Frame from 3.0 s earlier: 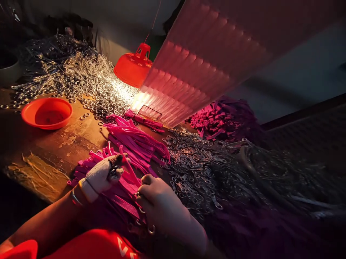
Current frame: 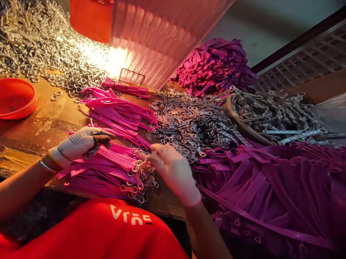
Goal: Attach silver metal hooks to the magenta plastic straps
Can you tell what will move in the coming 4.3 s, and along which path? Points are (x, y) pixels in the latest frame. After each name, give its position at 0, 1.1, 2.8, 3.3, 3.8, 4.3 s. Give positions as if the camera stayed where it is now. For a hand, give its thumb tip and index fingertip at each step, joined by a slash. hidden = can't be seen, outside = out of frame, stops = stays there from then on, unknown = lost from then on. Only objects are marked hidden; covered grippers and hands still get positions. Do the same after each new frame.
silver metal hook: hidden (119, 158) (96, 134) (93, 137) (109, 139) (115, 143)
left hand: (108, 138)/(111, 144) (127, 165)/(129, 167) (101, 141)/(103, 139) (96, 129)/(100, 130) (101, 129)/(106, 129) (114, 146)/(111, 153)
right hand: (146, 155)/(150, 149) (124, 159)/(117, 150) (104, 136)/(108, 138) (115, 124)/(112, 126) (113, 140)/(109, 140) (120, 145)/(120, 144)

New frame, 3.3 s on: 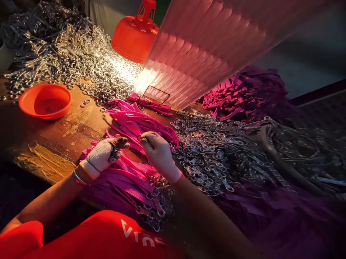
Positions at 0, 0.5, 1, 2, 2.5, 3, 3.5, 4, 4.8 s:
magenta plastic strap: hidden hidden (135, 156) (142, 160) (137, 166) (137, 166) hidden hidden hidden
silver metal hook: (119, 146) (136, 152) (140, 157) (166, 173) hidden hidden hidden hidden hidden
silver metal hook: hidden hidden hidden hidden (189, 170) (187, 180) (135, 216) (150, 205) (188, 175)
left hand: (123, 139)/(126, 141) (129, 141)/(134, 142) (140, 161)/(136, 167) unknown
right hand: (143, 138)/(139, 139) (141, 155)/(135, 154) (145, 160)/(143, 159) (157, 175)/(165, 171) (188, 174)/(192, 173) (192, 183)/(187, 175) (145, 214)/(137, 196) (153, 206)/(150, 206) (191, 179)/(182, 175)

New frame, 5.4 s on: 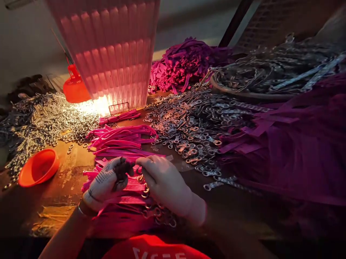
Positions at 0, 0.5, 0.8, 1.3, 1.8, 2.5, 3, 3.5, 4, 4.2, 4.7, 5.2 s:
magenta plastic strap: hidden hidden hidden hidden hidden hidden hidden hidden hidden hidden (152, 152) (144, 147)
silver metal hook: (140, 175) (145, 190) (146, 176) (145, 177) hidden hidden hidden hidden hidden hidden hidden hidden
silver metal hook: hidden hidden hidden hidden hidden (131, 169) (135, 172) (131, 178) (132, 186) (131, 181) (164, 156) (162, 156)
left hand: (131, 166)/(132, 172) (142, 185)/(144, 189) (140, 178)/(140, 187) (118, 175)/(125, 169) (118, 161)/(128, 166) (133, 170)/(131, 173) (132, 180)/(136, 178) (127, 182)/(128, 191) (132, 187)/(129, 197) (128, 174)/(129, 182) (149, 160)/(146, 160) (140, 150)/(142, 150)
right hand: (144, 169)/(136, 164) (147, 176)/(142, 170) (149, 181)/(143, 168) (141, 180)/(148, 173) (182, 141)/(175, 141) (136, 174)/(129, 164) (136, 172)/(133, 163) (135, 173)/(127, 166) (135, 188)/(139, 195) (132, 185)/(133, 182) (168, 156)/(163, 155) (165, 157)/(160, 154)

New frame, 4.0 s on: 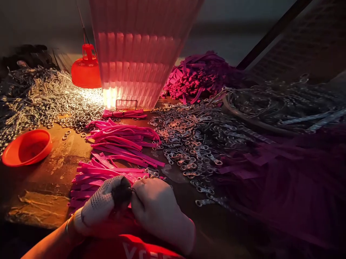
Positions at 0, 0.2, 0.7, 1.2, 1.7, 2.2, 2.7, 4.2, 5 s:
magenta plastic strap: hidden hidden (156, 157) (149, 150) (132, 183) (129, 188) (122, 171) (113, 173) hidden
silver metal hook: (131, 189) (132, 184) (168, 164) (166, 164) (133, 174) (133, 178) (129, 173) (143, 183) hidden
left hand: (132, 190)/(127, 200) (131, 176)/(129, 184) (147, 162)/(143, 162) (141, 151)/(143, 151) (131, 174)/(127, 185) (130, 182)/(129, 186) (124, 173)/(120, 186) (105, 176)/(112, 171) (131, 187)/(134, 176)
right hand: (134, 191)/(136, 199) (134, 188)/(133, 185) (173, 164)/(166, 162) (170, 165)/(164, 161) (136, 174)/(134, 171) (140, 177)/(136, 179) (133, 173)/(132, 170) (136, 189)/(145, 189) (167, 164)/(166, 161)

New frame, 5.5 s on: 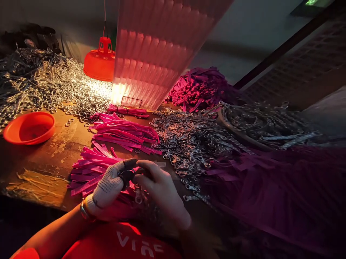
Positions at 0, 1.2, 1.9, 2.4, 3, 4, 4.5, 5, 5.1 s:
magenta plastic strap: hidden hidden hidden (122, 146) (123, 173) (130, 175) (130, 180) (124, 176) (124, 176)
silver metal hook: (135, 170) (133, 166) (118, 160) (118, 165) (105, 150) (134, 179) (131, 191) hidden hidden
left hand: (131, 177)/(138, 161) (133, 162)/(129, 171) (122, 154)/(127, 149) (126, 160)/(131, 160) (106, 149)/(112, 143) (130, 178)/(130, 186) (126, 185)/(132, 187) unknown
right hand: (139, 174)/(135, 164) (135, 170)/(134, 171) (137, 148)/(139, 148) (130, 155)/(133, 156) (139, 219)/(145, 226) (138, 179)/(134, 167) (133, 186)/(138, 183) (168, 159)/(170, 160) (173, 156)/(176, 155)

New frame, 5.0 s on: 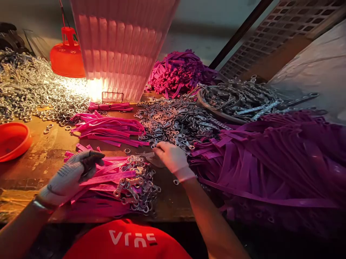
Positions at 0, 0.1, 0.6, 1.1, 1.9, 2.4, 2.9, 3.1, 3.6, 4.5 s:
magenta plastic strap: hidden hidden hidden hidden hidden hidden (140, 142) (141, 141) (123, 160) (118, 179)
silver metal hook: hidden (156, 144) (152, 147) (114, 163) (115, 167) (119, 163) (145, 148) (153, 143) (128, 154) (125, 167)
right hand: (153, 151)/(156, 151) (159, 146)/(162, 145) (156, 149)/(153, 146) (120, 166)/(114, 158) (118, 168)/(112, 166) (120, 165)/(120, 162) unknown

